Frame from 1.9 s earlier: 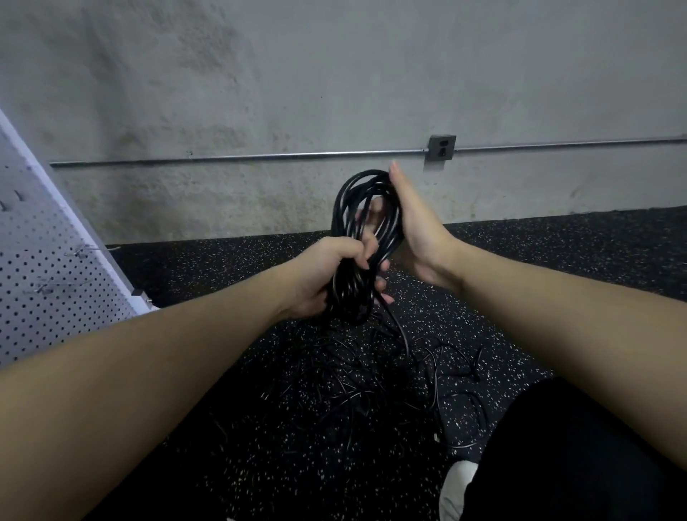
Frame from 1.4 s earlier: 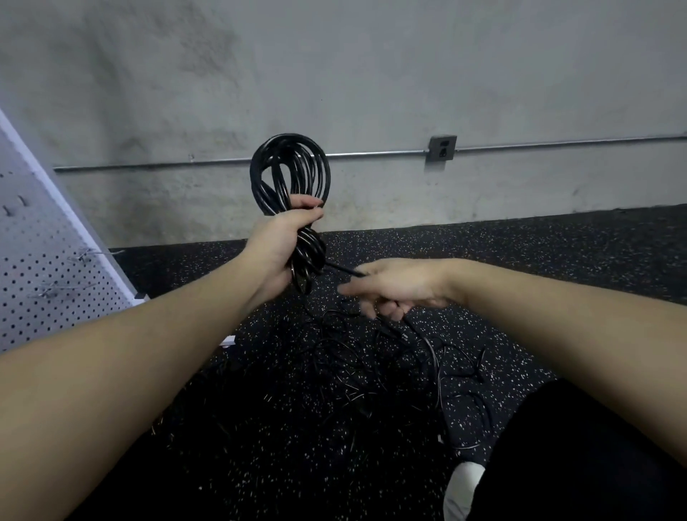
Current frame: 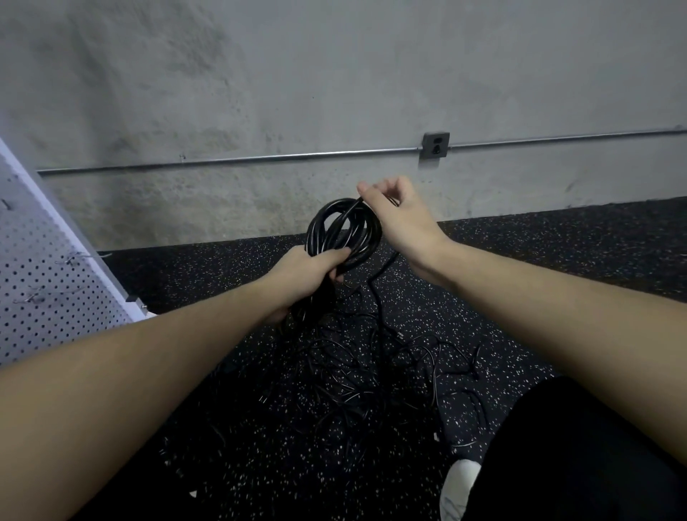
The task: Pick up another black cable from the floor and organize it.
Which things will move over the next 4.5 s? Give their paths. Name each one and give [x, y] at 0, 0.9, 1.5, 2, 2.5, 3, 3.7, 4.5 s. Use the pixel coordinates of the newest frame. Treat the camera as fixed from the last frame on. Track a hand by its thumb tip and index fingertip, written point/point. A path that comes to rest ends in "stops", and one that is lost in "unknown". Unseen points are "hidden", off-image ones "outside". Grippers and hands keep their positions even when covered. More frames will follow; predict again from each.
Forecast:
black power cable: [334, 254] [329, 225] [265, 238] [320, 249] [318, 235] [336, 241] [349, 240] [318, 218]
left hand: [349, 249]/[334, 276] [346, 217]/[352, 237] [291, 222]/[291, 248] [341, 219]/[346, 265] [333, 232]/[326, 253] [346, 243]/[328, 259] [372, 257]/[378, 264] [343, 208]/[347, 227]
right hand: [361, 183]/[371, 194] [373, 207]/[334, 240] [361, 271]/[367, 287] [350, 204]/[349, 212] [356, 199]/[368, 217] [336, 200]/[372, 181] [364, 200]/[371, 168] [335, 245]/[337, 296]

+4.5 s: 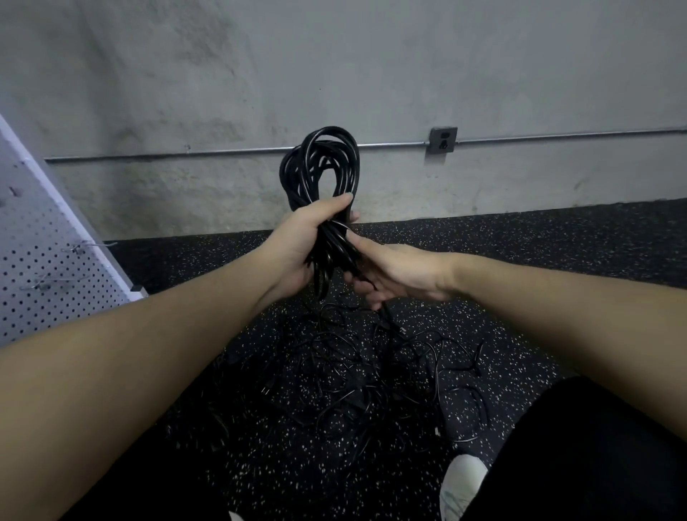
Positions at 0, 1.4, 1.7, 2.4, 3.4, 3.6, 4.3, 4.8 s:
black power cable: [326, 209] [327, 263] [337, 286] [363, 263] [305, 236] [302, 239] [363, 299] [358, 233]
left hand: [352, 201]/[355, 220] [323, 287]/[324, 287] [344, 319]/[349, 303] [363, 296]/[368, 269] [286, 200]/[292, 223] [282, 200]/[285, 232] [386, 296]/[350, 295] [359, 211]/[346, 208]
right hand: [343, 237]/[344, 289] [355, 223]/[377, 231] [348, 236]/[383, 229] [378, 260]/[385, 268] [340, 278]/[358, 292] [325, 275]/[348, 281] [363, 239]/[380, 234] [366, 245]/[387, 271]

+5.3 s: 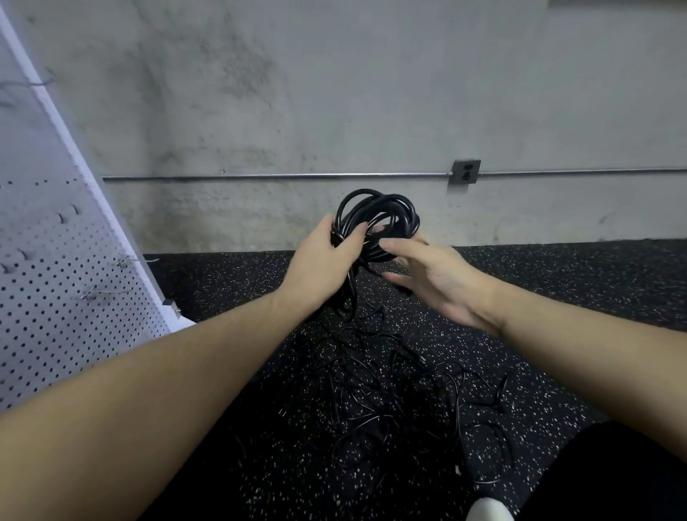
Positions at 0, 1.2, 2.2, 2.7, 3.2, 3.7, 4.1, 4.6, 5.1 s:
black power cable: [363, 242] [386, 268] [387, 270] [380, 270] [375, 266] [365, 284] [362, 291] stops
left hand: [364, 220]/[362, 223] [397, 242]/[393, 242] [389, 247]/[390, 241] [383, 242]/[388, 233] [382, 226]/[383, 230] [389, 235]/[379, 258] [383, 244]/[376, 271] [384, 228]/[371, 266] [382, 231]/[369, 264]
right hand: [375, 245]/[371, 233] [391, 229]/[391, 225] [409, 289]/[402, 272] [440, 211]/[438, 214] [408, 222]/[396, 220] [390, 277]/[382, 266] [396, 295]/[383, 273] [398, 282]/[388, 238] [378, 249]/[376, 240]

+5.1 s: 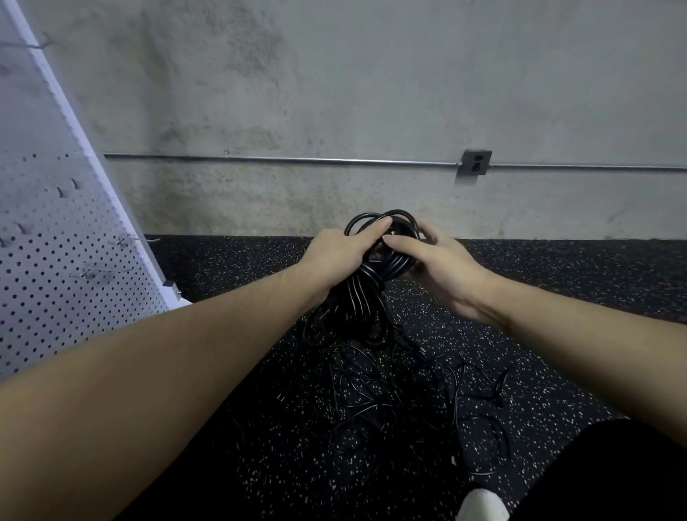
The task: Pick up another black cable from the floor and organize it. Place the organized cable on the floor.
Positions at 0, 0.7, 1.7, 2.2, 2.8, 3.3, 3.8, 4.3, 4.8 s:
black power cable: [365, 277] [360, 281] [353, 275] [352, 287] [369, 309] [357, 298] [294, 330] [223, 392] [224, 395]
left hand: [392, 218]/[376, 252] [385, 220]/[372, 255] [378, 218]/[373, 238] [382, 234]/[377, 250] [403, 286]/[380, 294] [355, 250]/[357, 270] [286, 274]/[287, 296] [221, 341]/[224, 357] [232, 349]/[224, 350]
right hand: [387, 236]/[385, 227] [388, 238]/[393, 221] [382, 240]/[377, 232] [378, 228]/[386, 229] [407, 216]/[396, 245] [361, 272]/[369, 277] [292, 303]/[294, 312] [262, 349]/[263, 355] [300, 353]/[302, 360]

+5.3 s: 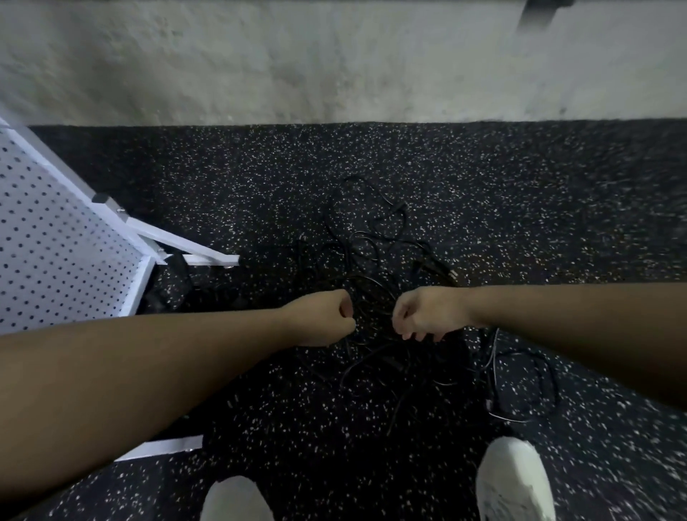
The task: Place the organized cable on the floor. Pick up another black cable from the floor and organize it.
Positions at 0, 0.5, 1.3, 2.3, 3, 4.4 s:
black power cable: [386, 349] [403, 350] [425, 252] [565, 85] [428, 250] [457, 134]
left hand: [356, 318]/[352, 316] [382, 364]/[388, 358] [408, 272]/[406, 281] [470, 49]/[427, 121] outside/[393, 64] [305, 90]/[314, 77]
right hand: [399, 326]/[396, 329] [425, 362]/[399, 336] [441, 245]/[449, 258] [650, 64]/[672, 136] [607, 65]/[569, 114] [670, 7]/[671, 80]

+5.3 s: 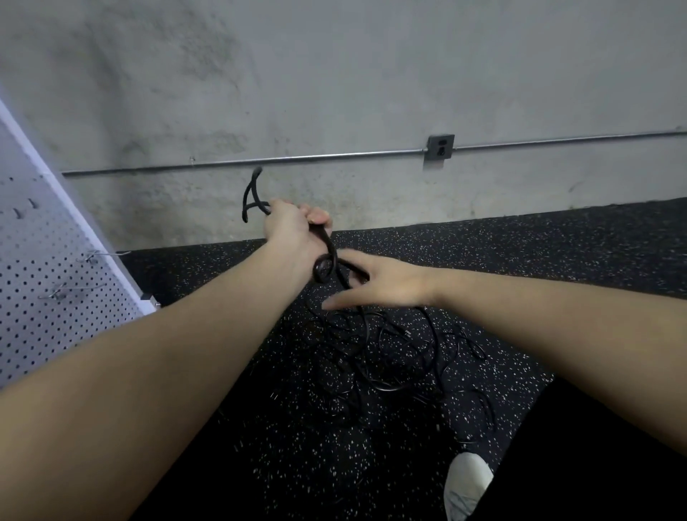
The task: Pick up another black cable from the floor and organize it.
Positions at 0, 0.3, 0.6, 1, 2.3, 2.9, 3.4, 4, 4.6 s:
black power cable: [338, 269] [342, 269] [361, 253] [376, 261] [388, 256] [364, 263] [368, 231] [368, 237] [379, 244]
left hand: [292, 205]/[301, 204] [271, 215]/[278, 207] [267, 227]/[284, 226] [367, 219]/[373, 228] [367, 215]/[354, 235] [324, 197]/[322, 217] [303, 161]/[308, 185] [387, 250]/[373, 262] [349, 215]/[336, 237]
right hand: [324, 301]/[316, 271] [347, 283]/[379, 311] [388, 257]/[399, 288] [366, 256]/[380, 269] [403, 251]/[420, 267] [422, 229]/[435, 253] [384, 261]/[412, 256] [363, 267]/[390, 264] [416, 272]/[443, 284]

